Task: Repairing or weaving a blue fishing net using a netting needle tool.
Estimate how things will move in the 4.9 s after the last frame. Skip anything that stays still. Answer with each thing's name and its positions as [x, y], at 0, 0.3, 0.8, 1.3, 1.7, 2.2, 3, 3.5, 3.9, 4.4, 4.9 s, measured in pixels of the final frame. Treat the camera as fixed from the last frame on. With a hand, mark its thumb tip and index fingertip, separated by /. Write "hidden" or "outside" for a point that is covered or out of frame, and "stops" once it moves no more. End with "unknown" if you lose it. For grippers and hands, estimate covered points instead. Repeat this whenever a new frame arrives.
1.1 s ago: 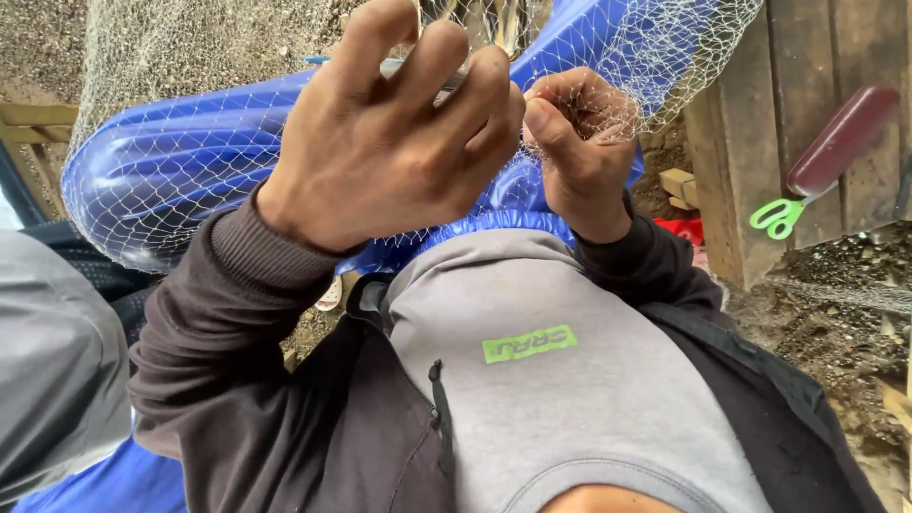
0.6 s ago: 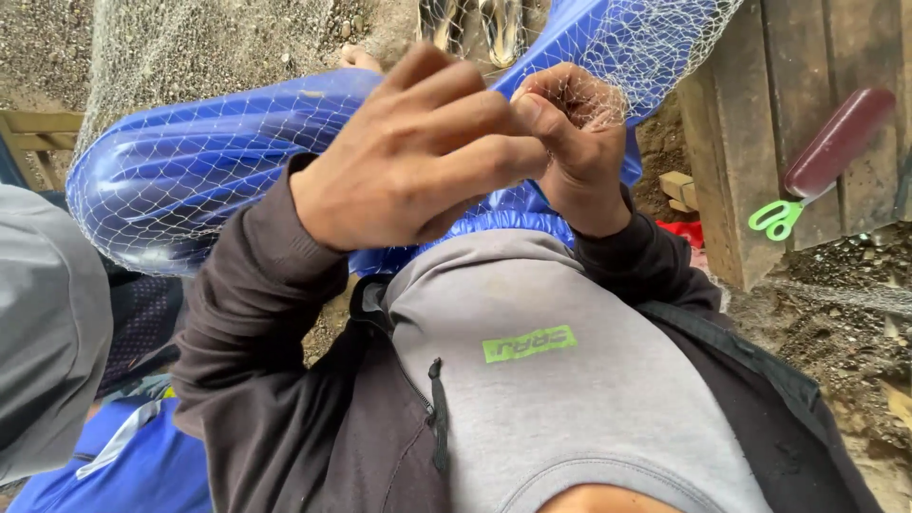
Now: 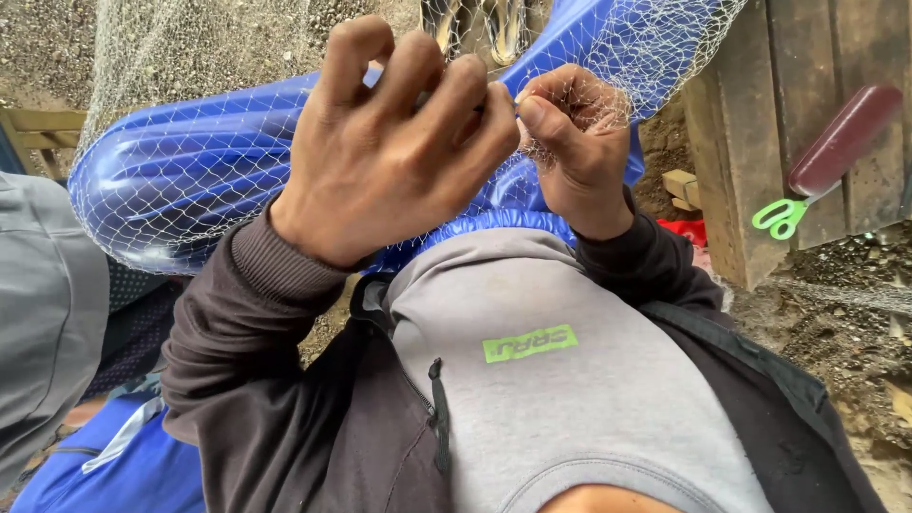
blue netting needle: [413, 88] [410, 74] [401, 120] [391, 174] [301, 183] [246, 174] [377, 353] [310, 361] [232, 297] [231, 158] [324, 221]
white mesh fishing net: [499, 178] [477, 171] [492, 186] [464, 146] [431, 165] [435, 167] [426, 169] [412, 172] [413, 174] [424, 173] [456, 161]
left hand: [468, 62]/[484, 83] [468, 62]/[483, 75] [499, 141]/[521, 135] [437, 171]/[444, 178] [288, 184]/[301, 111] [324, 179]/[357, 161] [375, 339]/[413, 315] [343, 360]/[384, 347] [233, 307]/[276, 287] [266, 125]/[293, 87] [391, 217]/[417, 184]
right hand: [529, 113]/[530, 108] [529, 112]/[527, 109] [526, 112]/[521, 110] [514, 120]/[509, 117] [513, 119]/[511, 117] [514, 120]/[509, 117] [507, 150]/[504, 143] [494, 179]/[489, 174] [480, 194]/[477, 187] [491, 178]/[500, 170] [556, 121]/[536, 114]

